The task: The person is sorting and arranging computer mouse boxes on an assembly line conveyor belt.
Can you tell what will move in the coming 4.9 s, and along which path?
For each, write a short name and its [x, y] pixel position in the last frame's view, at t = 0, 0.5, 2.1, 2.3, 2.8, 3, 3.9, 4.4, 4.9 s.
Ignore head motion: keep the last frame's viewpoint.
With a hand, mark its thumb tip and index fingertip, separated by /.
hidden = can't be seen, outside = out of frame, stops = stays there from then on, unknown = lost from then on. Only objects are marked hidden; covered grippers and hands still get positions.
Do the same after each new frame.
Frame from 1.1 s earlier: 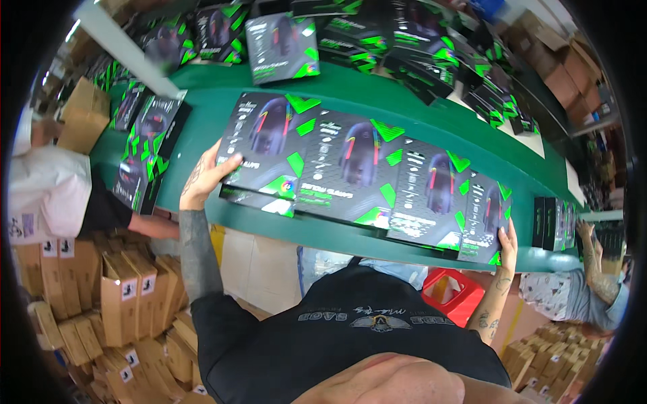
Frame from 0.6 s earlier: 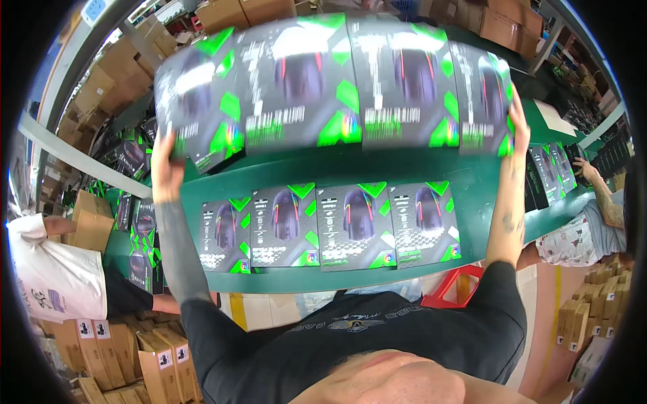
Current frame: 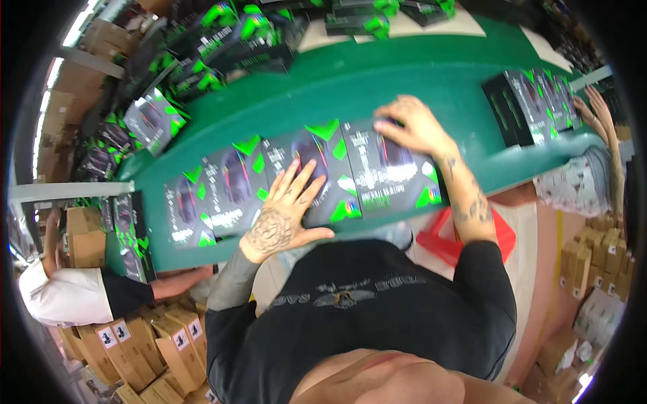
black and green mouse box: [392, 167] [399, 159] [245, 223] [245, 223] [245, 223] [340, 174] [409, 154] outside [417, 3]
black and green mouse box: [313, 177] [314, 174] [312, 213] [312, 213] [312, 213] [312, 213] [342, 164] outside outside
black and green mouse box: [239, 185] [239, 185] [210, 204] [197, 210] [196, 223] [196, 223] [248, 186] [145, 18] outside
black and green mouse box: [189, 208] [189, 208] [199, 208] [208, 206] [197, 198] [195, 202] [201, 195] [92, 74] outside
left hand: [324, 225]/[319, 171] [325, 231]/[316, 177] [205, 230]/[167, 214] [210, 247]/[179, 220] [198, 238]/[168, 216] [235, 223]/[205, 198] [191, 215]/[185, 199] [75, 110]/[79, 100] [121, 61]/[120, 55]
right hand: [384, 126]/[384, 112] [436, 70]/[433, 94] [254, 68]/[271, 100] [258, 72]/[269, 112] [304, 108]/[299, 95] [363, 89]/[362, 77] [450, 159]/[453, 135] outside outside

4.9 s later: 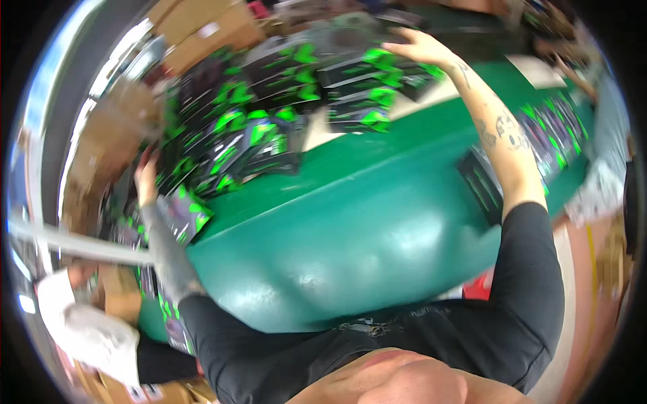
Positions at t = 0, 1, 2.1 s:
row of four mouse boxes: [536, 146] [510, 143] [381, 237]
left hand: [154, 154]/[151, 147] [296, 234]/[276, 218] [322, 273]/[303, 240]
right hand: [389, 49]/[395, 30] [574, 119]/[569, 117] [485, 164]/[481, 142]

